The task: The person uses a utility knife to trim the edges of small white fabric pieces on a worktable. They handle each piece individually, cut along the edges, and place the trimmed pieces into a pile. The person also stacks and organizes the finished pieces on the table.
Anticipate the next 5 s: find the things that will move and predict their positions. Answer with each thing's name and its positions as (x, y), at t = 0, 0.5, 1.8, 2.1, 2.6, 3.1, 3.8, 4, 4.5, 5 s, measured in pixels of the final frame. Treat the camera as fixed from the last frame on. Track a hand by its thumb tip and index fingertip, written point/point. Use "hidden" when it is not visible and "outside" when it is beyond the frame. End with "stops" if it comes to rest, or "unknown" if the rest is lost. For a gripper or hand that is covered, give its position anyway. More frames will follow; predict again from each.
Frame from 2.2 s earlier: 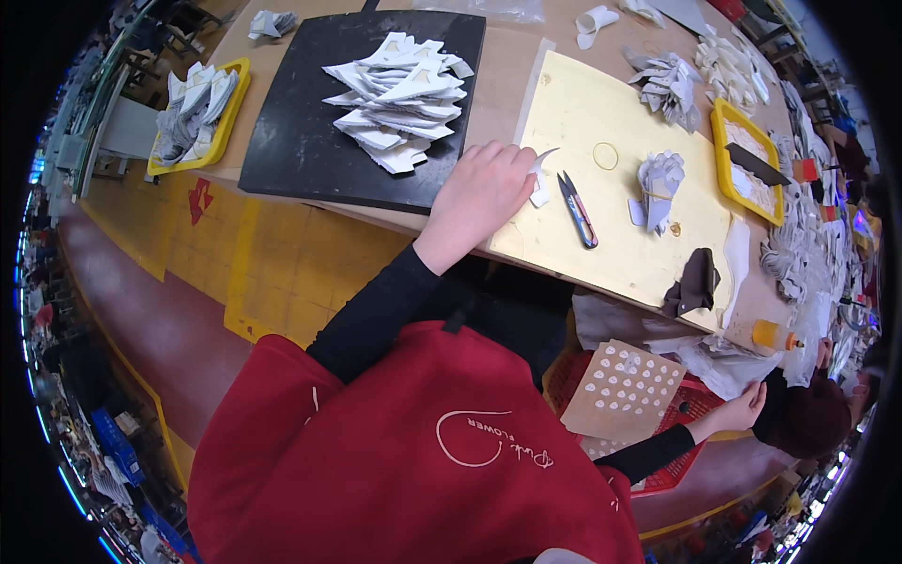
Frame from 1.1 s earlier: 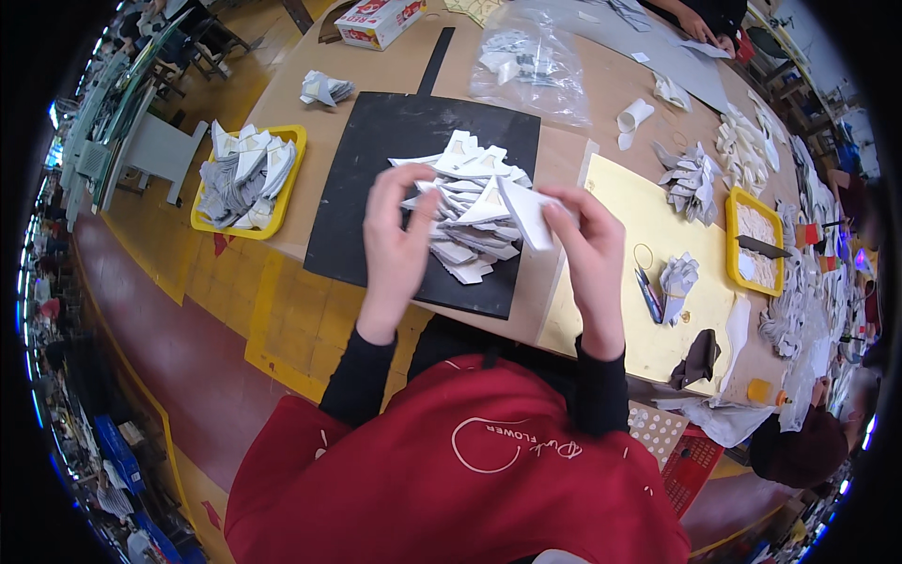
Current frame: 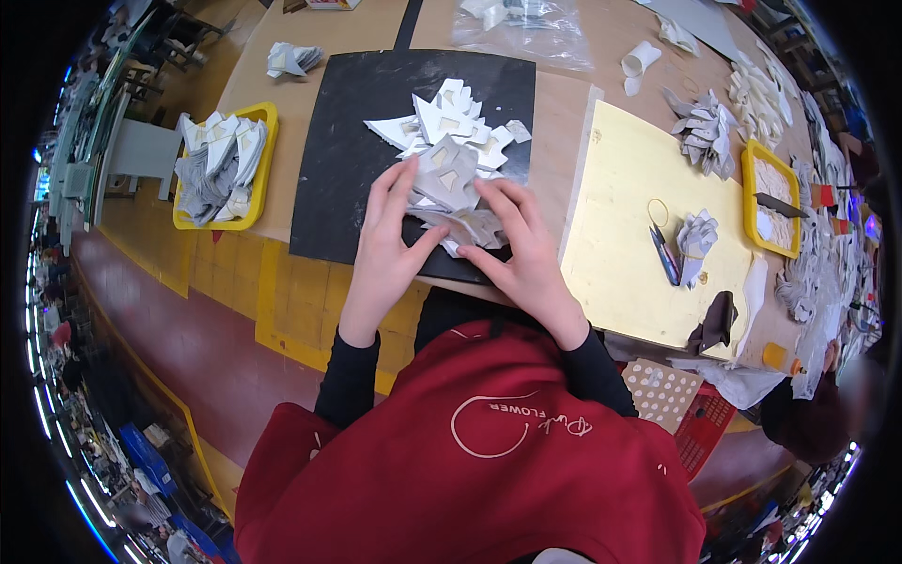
stack of white and grey fabric pieces: (454, 195) (516, 196) (597, 259) (596, 253) (603, 256) (602, 260) (582, 241) (590, 249) (582, 248) (580, 246)
left hand: (444, 223)/(429, 170) (485, 221)/(486, 202) (565, 246)/(580, 229) (572, 237)/(583, 221) (580, 270)/(589, 245) (573, 271)/(596, 228) (580, 269)/(591, 209) (581, 267)/(594, 203) (564, 263)/(588, 198) (560, 249)/(579, 189)
right hand: (471, 239)/(485, 181) (524, 210)/(545, 168) (599, 279)/(614, 245) (596, 269)/(608, 241) (604, 266)/(612, 234) (585, 290)/(639, 235) (598, 276)/(663, 236) (581, 281)/(645, 227) (574, 288)/(614, 215) (578, 270)/(591, 216)

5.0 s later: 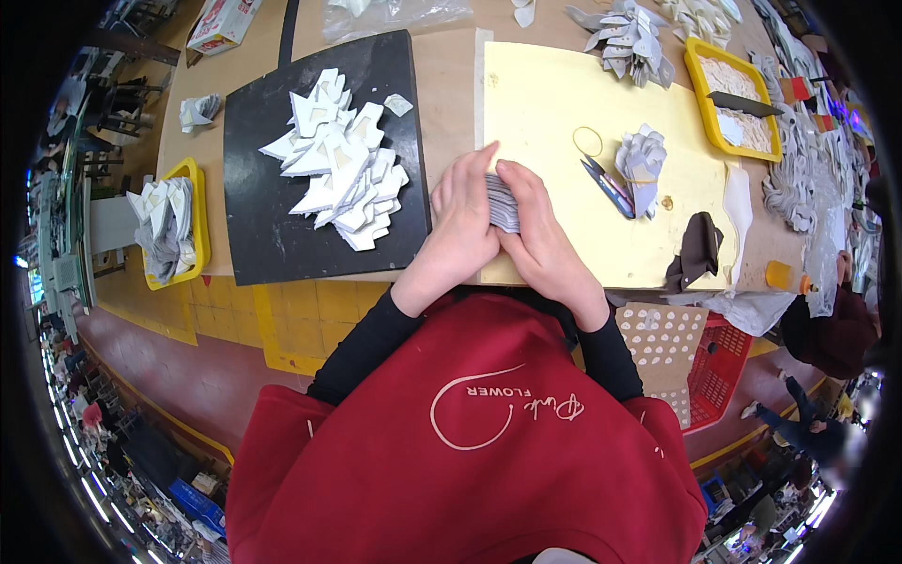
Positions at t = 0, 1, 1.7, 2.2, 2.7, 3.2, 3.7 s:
stack of white and grey fabric pieces: (502, 203) (490, 201) (473, 202) (473, 198) (469, 200) (464, 202) (441, 196)
left hand: (488, 210)/(487, 142) (513, 249)/(486, 160) (484, 233)/(470, 168) (466, 224)/(458, 172) (468, 219)/(457, 171) (466, 223)/(452, 171) (444, 215)/(435, 173)
right hand: (507, 229)/(501, 168) (515, 227)/(495, 193) (523, 219)/(536, 203) (516, 215)/(516, 195) (517, 215)/(517, 194) (510, 216)/(512, 190) (533, 188)/(543, 163)

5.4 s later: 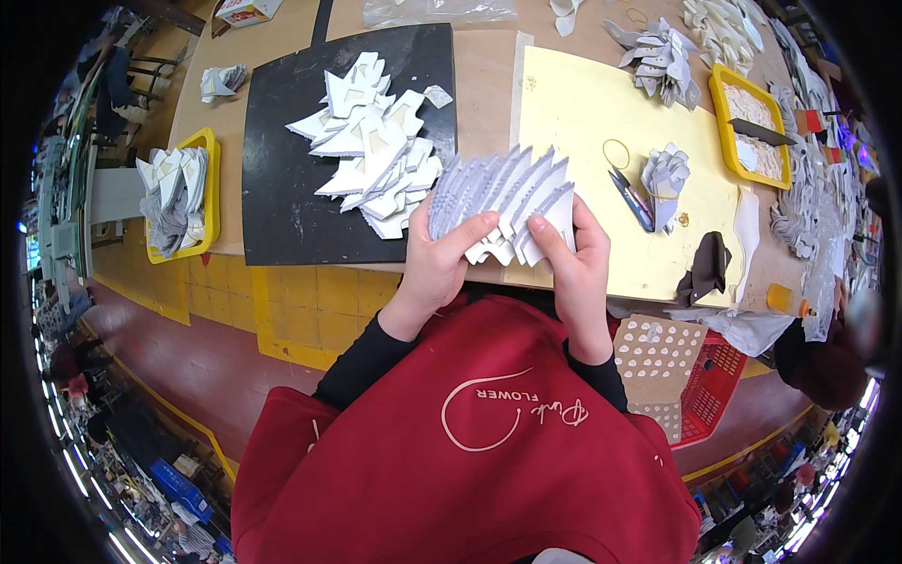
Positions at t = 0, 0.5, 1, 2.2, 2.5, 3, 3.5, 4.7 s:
stack of white and grey fabric pieces: (493, 204) (454, 184) (450, 182) (482, 201) (478, 196) (475, 197) (478, 189) (461, 184)
small bunch of white fabric pieces: hidden hidden hidden (546, 196) (594, 95) (577, 98) stops
left hand: (489, 216)/(483, 173) (459, 197)/(448, 161) (450, 193)/(439, 160) (488, 215)/(488, 177) (486, 214)/(489, 166) (493, 217)/(479, 170) (487, 200)/(493, 161) (470, 187)/(478, 161)
right hand: (534, 217)/(531, 198) (590, 198)/(582, 182) (575, 195)/(584, 177) (544, 211)/(543, 195) (598, 109)/(598, 103) (527, 192)/(529, 166) (574, 189)/(570, 180) (643, 175)/(639, 164)

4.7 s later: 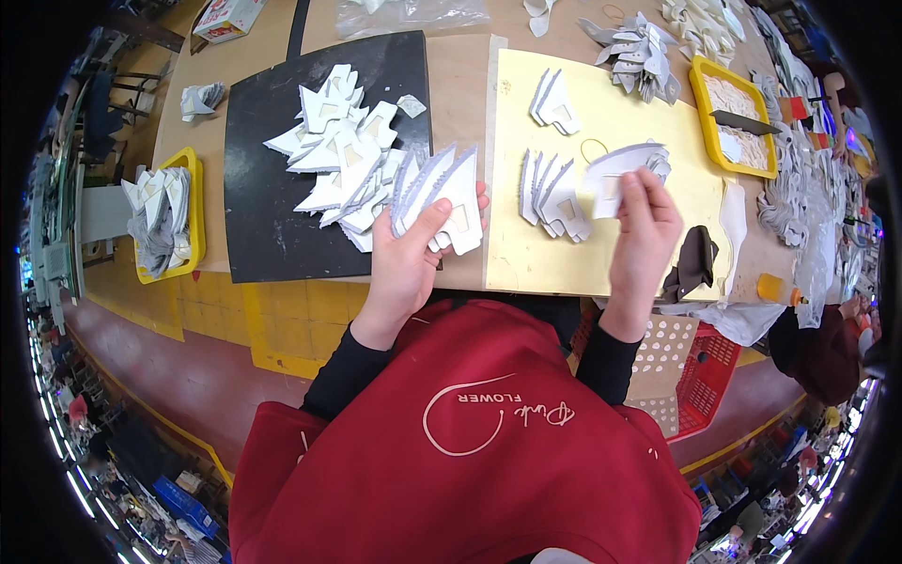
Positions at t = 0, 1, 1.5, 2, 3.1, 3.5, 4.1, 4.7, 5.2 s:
stack of white and grey fabric pieces: (437, 197) (444, 203) (471, 208) (469, 207) (444, 198) (471, 207) (469, 215) (474, 230) (489, 242)
left hand: (446, 200)/(454, 173) (430, 206)/(459, 174) (462, 214)/(473, 180) (458, 209)/(474, 183) (452, 212)/(447, 179) (469, 206)/(490, 182) (469, 213)/(484, 177) (491, 238)/(484, 179) (499, 250)/(503, 194)
right hand: (622, 177)/(617, 166) (559, 128)/(561, 117) (504, 221)/(523, 207) (506, 220)/(514, 197) (543, 148)/(548, 130) (586, 198)/(585, 191) (582, 160)/(580, 159) (504, 197)/(505, 189) (615, 99)/(606, 93)

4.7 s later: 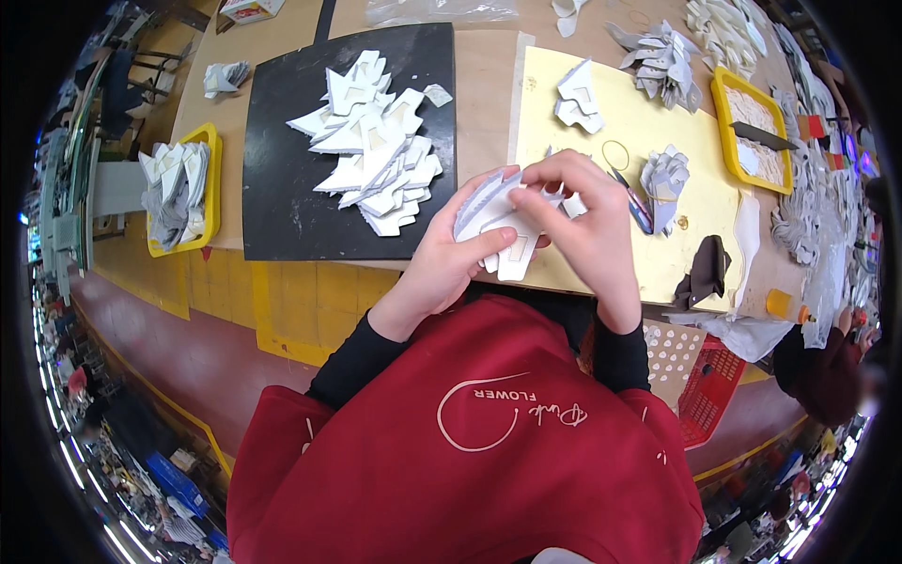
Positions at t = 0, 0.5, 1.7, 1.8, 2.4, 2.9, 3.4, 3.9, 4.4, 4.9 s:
stack of white and grey fabric pieces: (496, 220) (512, 234) (578, 192) (571, 192) (557, 237) (551, 214) (589, 215) (592, 225) (583, 200) (588, 183)
left hand: (512, 229)/(508, 171) (519, 241)/(526, 188) (526, 218)/(517, 173) (536, 213)/(522, 170) (543, 239)/(560, 203) (529, 228)/(538, 170) (554, 244)/(556, 191) (552, 255)/(557, 195) (355, 163)/(344, 142) (363, 184)/(350, 173)
right hand: (528, 189)/(529, 182) (642, 103)/(633, 97) (598, 200)/(598, 187) (587, 207)/(593, 178) (557, 246)/(567, 187) (548, 231)/(557, 185) (571, 244)/(569, 191) (577, 248)/(568, 198) (592, 215)/(606, 180) (457, 194)/(468, 148)

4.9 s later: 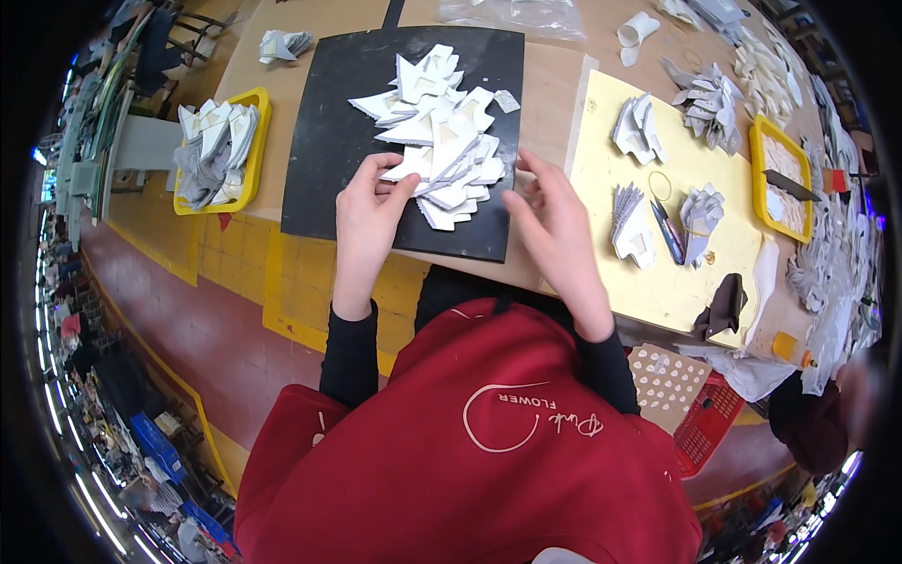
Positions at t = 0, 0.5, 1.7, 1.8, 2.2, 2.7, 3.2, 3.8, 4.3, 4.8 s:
stack of white and grey fabric pieces: (444, 155) (454, 164) (560, 212) (566, 217) (570, 227) (560, 220) (561, 237) (568, 230) (554, 237) (560, 245)
left hand: (414, 178)/(401, 164) (428, 189)/(420, 179) (440, 158)/(419, 128) (474, 177)/(452, 129) (546, 237)/(563, 203) (539, 235)/(543, 203) (541, 237)/(546, 207) (542, 240)/(548, 209) (540, 245)/(546, 212) (538, 246)/(548, 217)
right hand: (510, 201)/(525, 158) (469, 172)/(507, 134) (571, 217)/(581, 179) (578, 222)/(591, 181) (566, 246)/(591, 196) (585, 224)/(587, 199) (591, 211)/(583, 200) (616, 247)/(623, 234) (569, 237)/(569, 219) (638, 221)/(645, 207)

